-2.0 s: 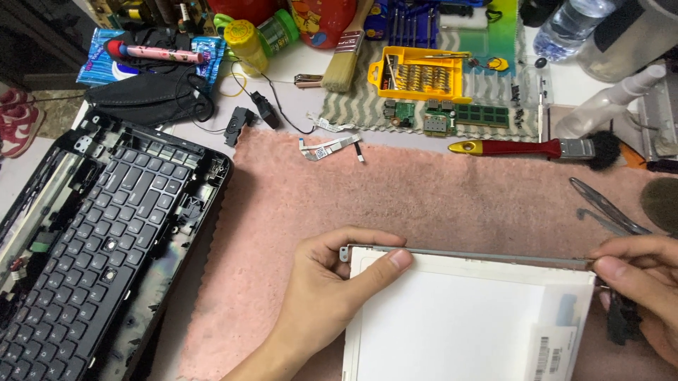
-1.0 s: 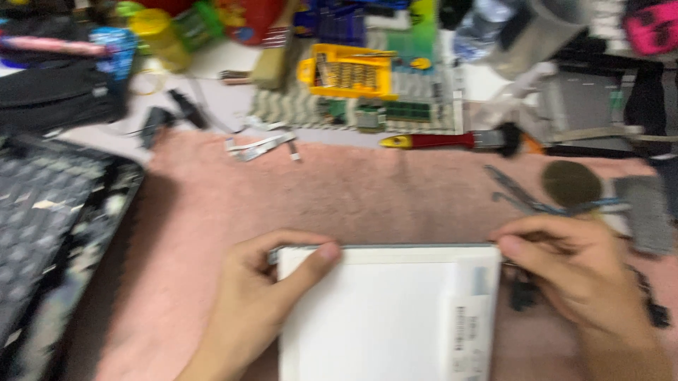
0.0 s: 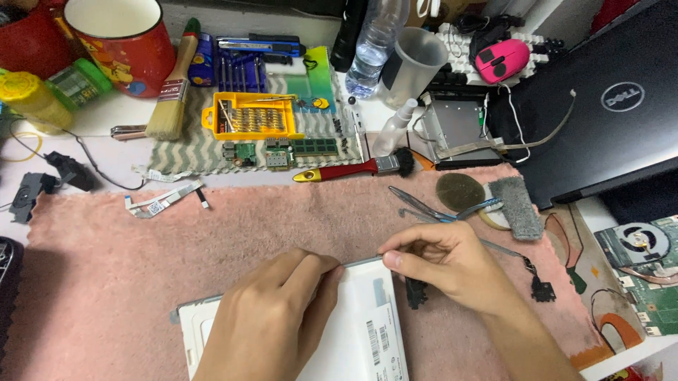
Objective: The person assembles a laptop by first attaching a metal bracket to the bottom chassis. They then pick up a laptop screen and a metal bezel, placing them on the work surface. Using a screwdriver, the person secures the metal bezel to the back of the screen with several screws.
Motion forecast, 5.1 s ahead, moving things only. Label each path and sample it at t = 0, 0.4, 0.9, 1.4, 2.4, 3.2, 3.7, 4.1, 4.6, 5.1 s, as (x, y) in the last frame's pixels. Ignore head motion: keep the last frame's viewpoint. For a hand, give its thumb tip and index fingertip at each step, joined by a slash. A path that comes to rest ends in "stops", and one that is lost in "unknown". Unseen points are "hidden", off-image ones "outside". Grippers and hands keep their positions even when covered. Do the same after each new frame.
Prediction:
white-backed laptop screen panel: (307, 337) (293, 339) (276, 343) (276, 345) (282, 342) (307, 350) (301, 351) (297, 355) stops
metal hinge bracket strip: (291, 282) (278, 285) (271, 287) (271, 287) (273, 286) (298, 287) (292, 285) (289, 288) stops
tiny screw: hidden hidden hidden hidden hidden (390, 235) (373, 258) hidden hidden hidden
small bunch of tiny screws: (344, 144) (344, 144) (344, 147) (342, 147) (383, 228) hidden hidden hidden hidden hidden
left hand: (338, 276)/(331, 278) (328, 277)/(318, 285) (321, 276)/(306, 292) (320, 276)/(305, 293) (324, 274)/(315, 281) (343, 279)/(344, 275) (340, 276)/(339, 275) (340, 276)/(339, 275) (347, 277)/(350, 271) (348, 278)/(350, 272)
right hand: (388, 260)/(381, 252) (355, 154)/(350, 147) (345, 153)/(350, 150) (342, 151)/(345, 149) (385, 230)/(387, 228) (399, 247)/(390, 243) (380, 263)/(371, 262) (380, 261)/(370, 260) (388, 265)/(378, 265) (389, 266)/(377, 265)

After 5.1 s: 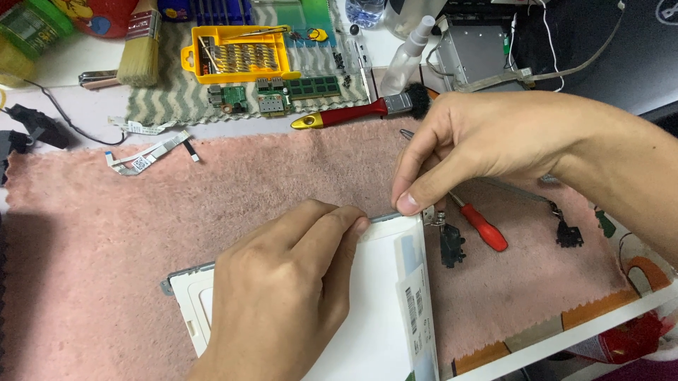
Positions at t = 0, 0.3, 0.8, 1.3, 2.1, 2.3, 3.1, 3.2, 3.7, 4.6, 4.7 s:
white-backed laptop screen panel: (309, 313) (309, 314) (309, 313) (312, 311) (319, 306) (322, 304) (329, 302) (329, 303) (332, 303) stops
red-handled screwdriver: (479, 223) (479, 223) (479, 223) (479, 223) (479, 223) (497, 210) (417, 115) (413, 119) (409, 129) (419, 129) (415, 130)
right hand: (404, 213)/(391, 213) (404, 211)/(390, 211) (409, 208)/(393, 207) (408, 212)/(397, 217) (464, 242)/(466, 200) (491, 227)/(476, 200) (412, 121)/(390, 60) (408, 126)/(385, 65) (401, 133)/(376, 77) (389, 152)/(386, 82) (402, 131)/(379, 83)

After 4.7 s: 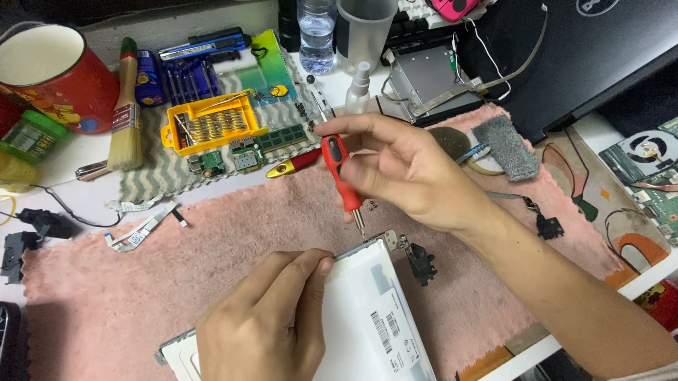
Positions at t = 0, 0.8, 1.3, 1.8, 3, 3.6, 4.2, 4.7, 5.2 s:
white-backed laptop screen panel: (312, 341) (316, 339) (316, 341) (317, 344) (319, 348) (320, 349) (311, 347) (321, 343) (333, 326)
metal hinge bracket strip: (275, 288) (283, 288) (286, 288) (286, 293) (291, 296) (291, 298) (290, 294) (297, 287) (278, 281)
red-handled screwdriver: (342, 178) (351, 179) (349, 182) (351, 188) (358, 192) (348, 196) (395, 167) (375, 190) (373, 166)
tiny screw: (364, 239) (370, 241) (373, 242) (375, 246) (377, 252) (377, 253) hidden hidden hidden
left hand: (319, 260)/(329, 257) (327, 260)/(336, 257) (331, 262)/(338, 256) (331, 267)/(337, 260) (339, 267)/(339, 273) (342, 268)/(338, 272) (339, 269)/(334, 272) (339, 272)/(332, 271) (194, 282)/(208, 285)
right hand: (346, 173)/(321, 134) (359, 143)/(332, 133) (355, 151)/(332, 139) (355, 164)/(339, 142) (353, 170)/(343, 155) (356, 184)/(339, 157) (376, 179)/(369, 167) (374, 197)/(378, 196) (357, 178)/(362, 157)

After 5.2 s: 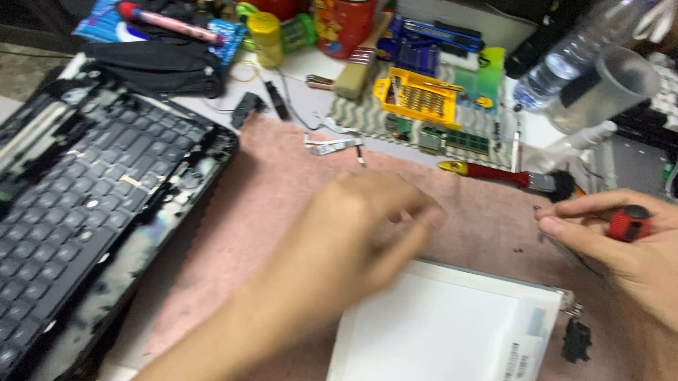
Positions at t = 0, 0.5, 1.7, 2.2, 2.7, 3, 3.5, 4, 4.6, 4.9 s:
red-handled screwdriver: (628, 224) (550, 176) (446, 211) (476, 187) (483, 151) (452, 155) (444, 152) (420, 157) (406, 162) (408, 163)
tiny screw: (537, 208) hidden hidden hidden hidden (401, 213) (394, 210) (397, 219) stops
left hand: (432, 218)/(427, 227) (447, 247)/(462, 220) (392, 204)/(405, 204) (311, 165)/(310, 159) (377, 199)/(386, 195) (391, 219)/(399, 213) (386, 214)/(388, 216) (395, 224)/(391, 224) (395, 227)/(386, 232) (392, 226)/(389, 234)
right hand: (540, 221)/(558, 207) (487, 172)/(483, 168) (399, 209)/(390, 176) (447, 192)/(440, 176) (476, 150)/(493, 97) (445, 156)/(463, 99) (436, 152)/(451, 95) (416, 157)/(420, 89) (402, 158)/(401, 96) (402, 160)/(403, 99)

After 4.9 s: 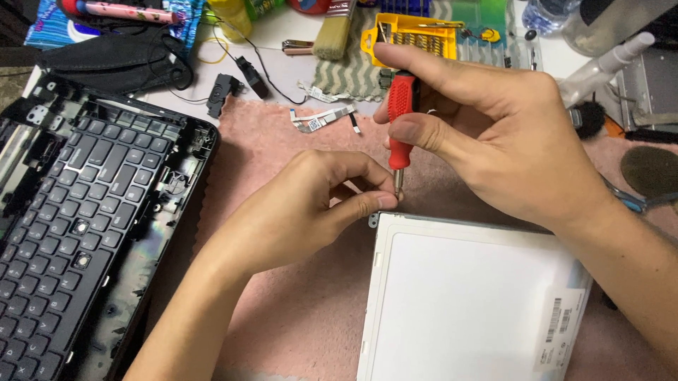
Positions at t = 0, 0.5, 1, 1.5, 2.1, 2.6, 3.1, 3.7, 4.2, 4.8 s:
white-backed laptop screen panel: (474, 305) (474, 305) (477, 310) (477, 305) (476, 306) (472, 305) (469, 305) (465, 301) (467, 291) (468, 282)
red-handled screwdriver: (402, 127) (412, 118) (414, 131) (414, 133) (408, 138) (404, 141) (395, 146) (386, 149) stops
tiny screw: (399, 197) (400, 193) (402, 208) (402, 206) (399, 210) (398, 210) (394, 213) (390, 213) stops
left hand: (394, 201)/(392, 211) (394, 200)/(397, 206) (394, 200)/(403, 210) (388, 198)/(405, 205) (381, 208)/(400, 208) (389, 217)/(399, 215) (387, 221)/(395, 216) (383, 222)/(392, 219) stops
right hand: (393, 125)/(383, 49) (400, 119)/(395, 40) (401, 128)/(405, 76) (406, 128)/(405, 75) (396, 136)/(396, 82) (421, 106)/(390, 85) (392, 115)/(384, 93) (396, 110)/(399, 93) (404, 108)/(386, 92) (404, 113)/(400, 102)

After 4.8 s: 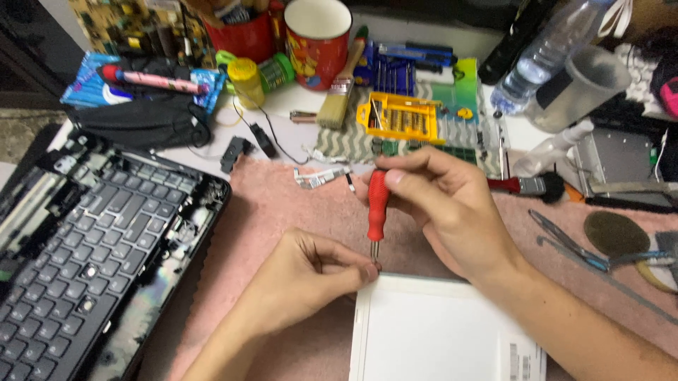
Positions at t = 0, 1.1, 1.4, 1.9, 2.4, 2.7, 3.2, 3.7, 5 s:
white-backed laptop screen panel: (449, 332) (451, 331) (449, 331) (451, 329) (459, 314) (460, 314) (458, 323) (457, 328) (454, 333)
metal hinge bracket strip: (450, 279) (449, 280) (449, 280) (453, 283) (462, 282) (462, 282) (459, 283) (458, 284) (461, 289)
red-handled screwdriver: (377, 211) (378, 214) (389, 216) (390, 214) (528, 198) (485, 183) (391, 209) (386, 210) (393, 215)
left hand: (369, 274)/(378, 273) (363, 286)/(376, 268) (363, 287)/(374, 269) (366, 286)/(380, 272) (370, 285)/(376, 278) (384, 287)/(376, 273) (384, 289)/(380, 273) (385, 288)/(379, 275) (392, 291)/(382, 283)
right hand: (389, 180)/(386, 171) (378, 186)/(382, 174) (376, 191)/(387, 174) (390, 210)/(381, 176) (527, 185)/(515, 161) (491, 181)/(484, 150) (389, 198)/(372, 168) (375, 204)/(371, 172) (362, 218)/(397, 215)

